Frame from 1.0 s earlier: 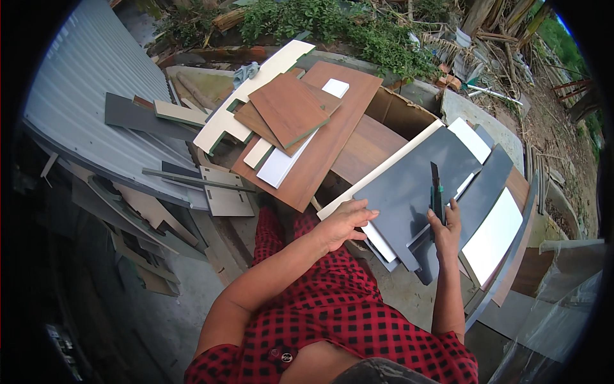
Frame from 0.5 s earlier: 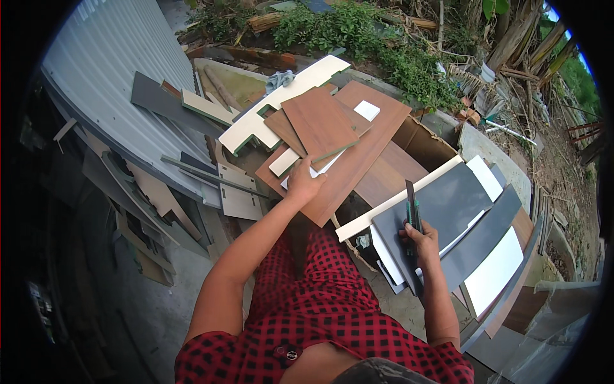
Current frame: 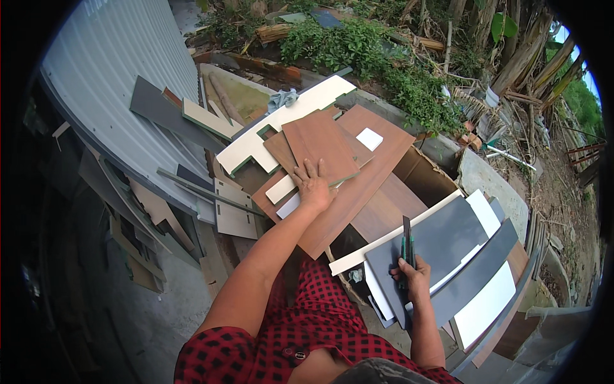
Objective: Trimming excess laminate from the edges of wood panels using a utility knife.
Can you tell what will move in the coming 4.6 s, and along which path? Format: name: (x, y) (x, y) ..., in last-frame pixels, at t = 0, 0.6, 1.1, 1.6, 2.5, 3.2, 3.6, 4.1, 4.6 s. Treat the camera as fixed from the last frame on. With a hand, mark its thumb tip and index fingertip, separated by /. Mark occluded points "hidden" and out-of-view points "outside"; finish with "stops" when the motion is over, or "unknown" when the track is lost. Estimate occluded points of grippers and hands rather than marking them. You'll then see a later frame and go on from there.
green and black utility knife: (408, 250) (405, 249) (404, 246) (403, 245) (360, 210) (347, 238) (410, 247) (327, 272) (361, 221)
small reddish-brown wood panel: (319, 148) (315, 151) (315, 153) (315, 147) (315, 204) (288, 197) (303, 213) (332, 220) (321, 227)
left hand: (332, 191)/(319, 159) (331, 193)/(325, 168) (319, 199)/(312, 174) (298, 175)/(293, 158) (294, 242)/(285, 220) (273, 217)/(275, 206) (283, 231)/(284, 214) (303, 250)/(299, 234) (299, 252)/(298, 239)
right hand: (401, 259)/(401, 261) (399, 259)/(399, 259) (397, 255)/(398, 257) (397, 257)/(398, 256) (361, 213)/(350, 207) (348, 239)/(337, 237) (406, 259)/(410, 238) (347, 293)/(344, 264) (365, 238)/(365, 211)

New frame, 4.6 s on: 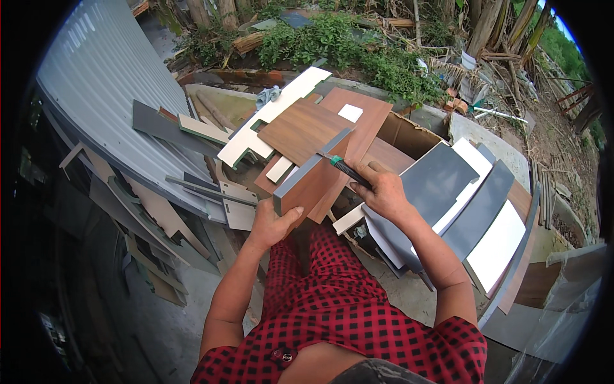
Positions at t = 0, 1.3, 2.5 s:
green and black utility knife: (347, 170) (375, 161) (296, 131)
small reddish-brown wood panel: (313, 179) (293, 191) (242, 193)
left hand: (299, 208)/(297, 199) (277, 206)/(276, 196) (222, 202)/(220, 184)
right hand: (355, 185)/(349, 160) (366, 171)/(367, 170) (292, 148)/(284, 145)

